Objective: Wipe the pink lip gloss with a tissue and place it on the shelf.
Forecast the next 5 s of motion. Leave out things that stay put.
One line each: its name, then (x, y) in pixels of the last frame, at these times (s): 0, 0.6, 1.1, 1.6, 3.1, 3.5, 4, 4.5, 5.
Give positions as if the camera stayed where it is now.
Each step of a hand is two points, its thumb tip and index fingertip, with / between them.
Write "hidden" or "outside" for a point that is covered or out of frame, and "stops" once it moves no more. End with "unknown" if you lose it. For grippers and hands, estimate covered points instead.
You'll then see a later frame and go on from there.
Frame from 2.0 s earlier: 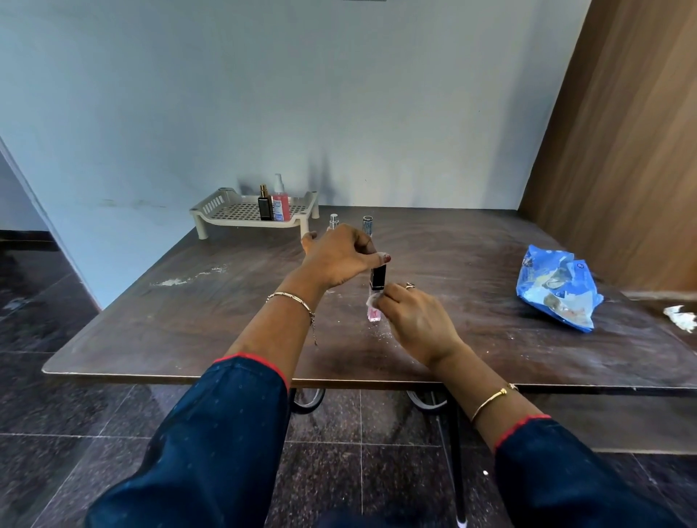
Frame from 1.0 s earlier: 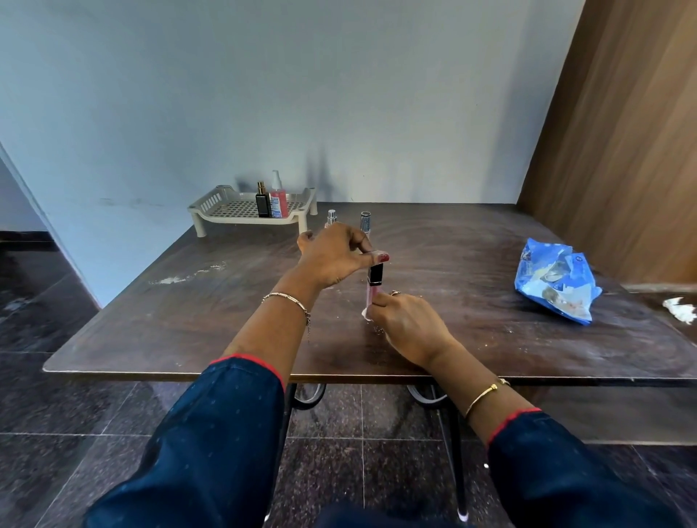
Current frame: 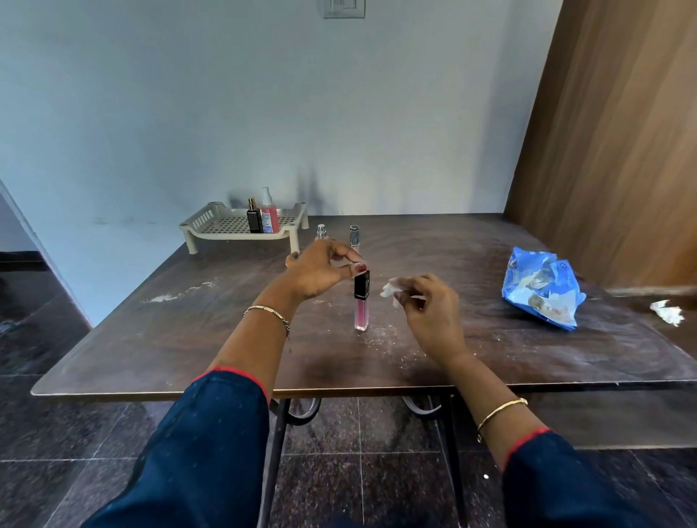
small crumpled white tissue: (390, 290) (365, 290) (366, 284) (364, 308) (370, 284) (360, 292) (359, 324) (360, 288) (362, 319)
left hand: (376, 265)/(370, 266) (369, 265)/(367, 267) (370, 267)/(370, 266) (371, 265)/(372, 263) (369, 275)/(372, 267) (361, 269)/(362, 263) (367, 268)/(365, 264) (368, 272)/(367, 266) (364, 275)/(370, 269)
right hand: (397, 294)/(392, 282) (375, 295)/(369, 288) (376, 286)/(369, 281) (375, 307)/(368, 298) (374, 284)/(380, 282) (357, 296)/(370, 301) (356, 323)/(365, 329) (360, 291)/(369, 290) (360, 320)/(371, 317)

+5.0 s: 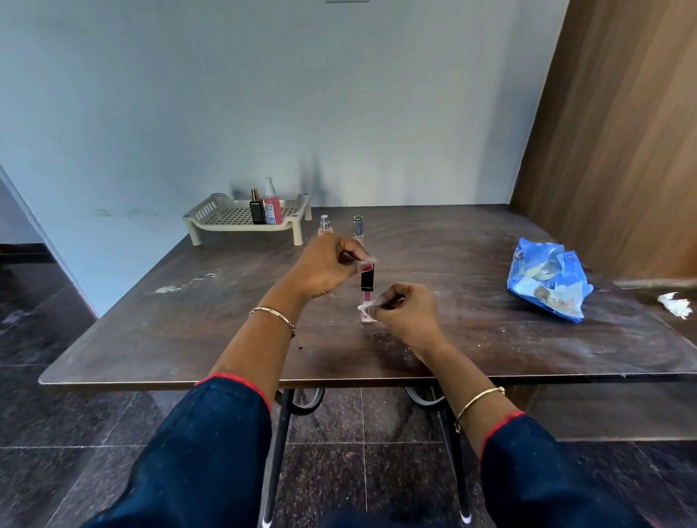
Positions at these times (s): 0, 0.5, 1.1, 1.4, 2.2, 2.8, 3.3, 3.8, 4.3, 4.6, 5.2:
small crumpled white tissue: (366, 310) (392, 285) (372, 262) (373, 264) (374, 282) (373, 288) (370, 319) (366, 305) (392, 287) (384, 262) (363, 270)
left hand: (368, 266)/(374, 260) (358, 265)/(368, 243) (364, 262)/(371, 255) (368, 269)/(376, 253) (376, 258)/(373, 260) (375, 256)/(369, 260) (374, 260)/(368, 263) (370, 257)/(366, 262) (378, 257)/(375, 256) (373, 272)/(377, 259) (358, 276)/(362, 261)
right hand: (363, 311)/(375, 308) (393, 285)/(398, 280) (374, 270)/(369, 262) (381, 261)/(374, 260) (378, 284)/(377, 280) (377, 288)/(376, 285) (377, 316)/(373, 316) (373, 301)/(373, 302) (392, 285)/(394, 278) (387, 263)/(387, 256) (384, 281)/(365, 271)

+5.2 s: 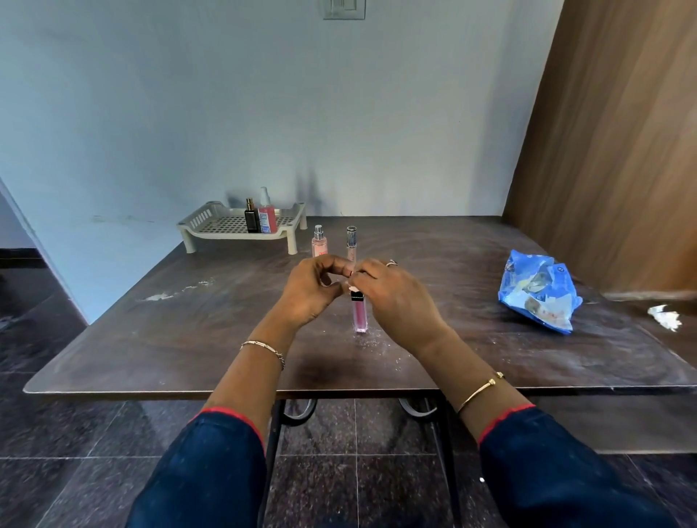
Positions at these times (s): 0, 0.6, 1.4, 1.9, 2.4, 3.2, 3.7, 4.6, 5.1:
small crumpled white tissue: (355, 281) (362, 323) (366, 282) (365, 278) (367, 298) (360, 326) (362, 292) (359, 278) (365, 282)
left hand: (350, 286)/(354, 271) (344, 284)/(349, 270) (353, 284)/(357, 273) (357, 284)/(359, 272) (359, 283)/(364, 272) (370, 281)/(362, 272) (360, 281)/(361, 272) (343, 284)/(352, 275) (355, 287)/(358, 264)
right hand: (375, 292)/(356, 282) (371, 324)/(363, 320) (373, 282)/(365, 282) (373, 284)/(368, 283) (372, 301)/(368, 297) (371, 325)/(367, 329) (372, 294)/(366, 290) (370, 276)/(364, 274) (380, 280)/(364, 273)

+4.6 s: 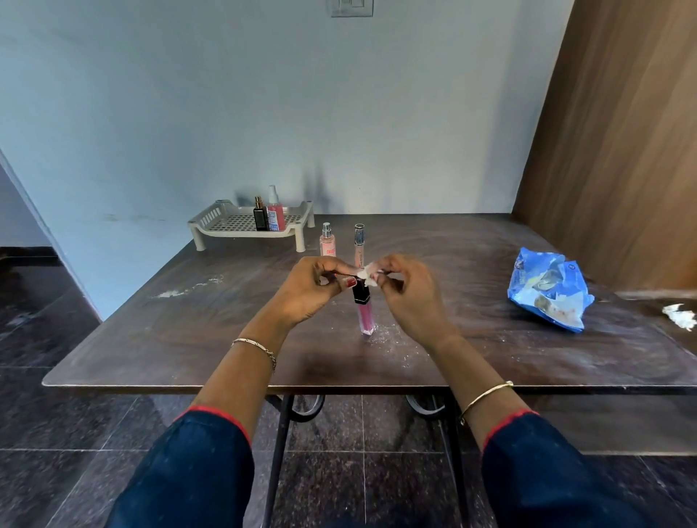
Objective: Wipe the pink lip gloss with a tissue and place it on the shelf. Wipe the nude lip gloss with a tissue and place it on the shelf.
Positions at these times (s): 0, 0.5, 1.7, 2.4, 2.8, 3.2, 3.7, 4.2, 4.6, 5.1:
pink lip gloss with black cap: (364, 305) (367, 305) (367, 306) (337, 282) (242, 213) (225, 197) (241, 210) stops
small crumpled white tissue: (367, 275) (373, 279) (369, 272) (362, 274) (291, 260) (277, 251) (274, 248) (276, 245) (306, 255) (365, 277)
left hand: (352, 281)/(361, 272) (363, 285)/(366, 261) (372, 295)/(372, 291) (339, 269)/(337, 264) (240, 200)/(234, 192) (223, 188)/(218, 181) (244, 203)/(239, 194) (246, 205)/(228, 187) (259, 195)/(249, 174) (343, 205)/(339, 209)
right hand: (378, 274)/(372, 271) (388, 277)/(372, 270) (381, 266)/(366, 267) (364, 281)/(359, 263) (295, 258)/(287, 252) (276, 250)/(272, 246) (276, 243)/(271, 239) (277, 242)/(273, 236) (306, 255)/(301, 247) (365, 274)/(360, 269)

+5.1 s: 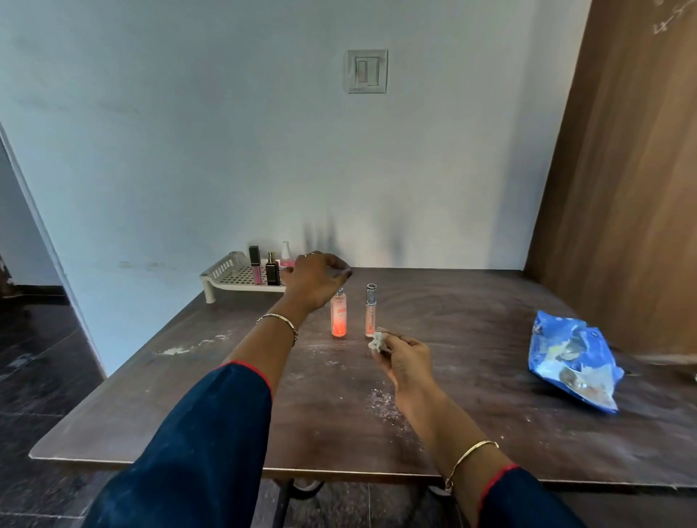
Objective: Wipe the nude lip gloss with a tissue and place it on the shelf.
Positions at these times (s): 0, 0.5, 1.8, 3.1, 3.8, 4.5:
nude lip gloss with silver cap: (370, 310) (372, 312) (384, 364) stops
small crumpled white tissue: (378, 343) (406, 336) (389, 338) (381, 336) (389, 392) (387, 363)
left hand: (357, 269)/(353, 271) (378, 287)/(378, 283) (382, 331)/(389, 322) (375, 332)/(378, 325) (375, 324)/(378, 321) (377, 325)/(384, 322)
right hand: (378, 340)/(373, 334) (407, 330)/(401, 334) (389, 336)/(393, 332) (380, 338)/(382, 338) (390, 391)/(390, 390) (384, 367)/(389, 367)

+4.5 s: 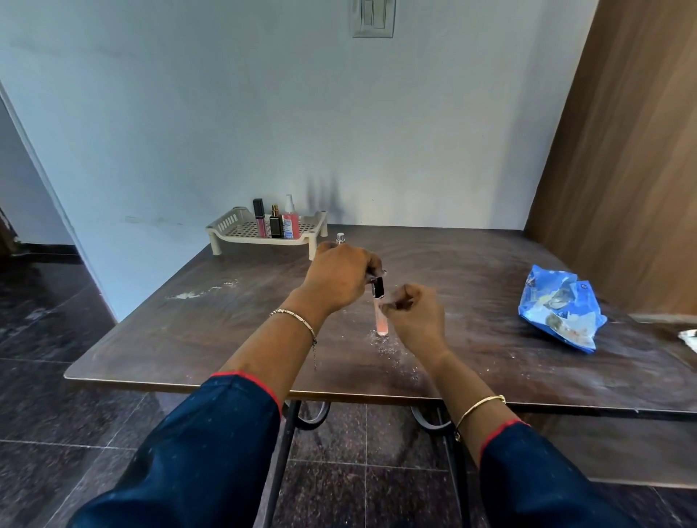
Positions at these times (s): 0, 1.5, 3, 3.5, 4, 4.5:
nude lip gloss with silver cap: (380, 305) (376, 313) (383, 315) (377, 315) (376, 315) (265, 297)
small crumpled white tissue: (384, 304) (383, 332) (390, 316) (389, 312) (383, 318) (392, 329)
left hand: (376, 268)/(383, 266) (374, 294)/(374, 284) (395, 288)/(387, 285) (377, 291)/(380, 279) (373, 293)/(376, 282) (393, 332)/(392, 325)
right hand: (381, 308)/(386, 307) (382, 333)/(385, 331) (384, 317)/(393, 320) (393, 312)/(394, 307) (382, 321)/(389, 321) (389, 332)/(391, 327)

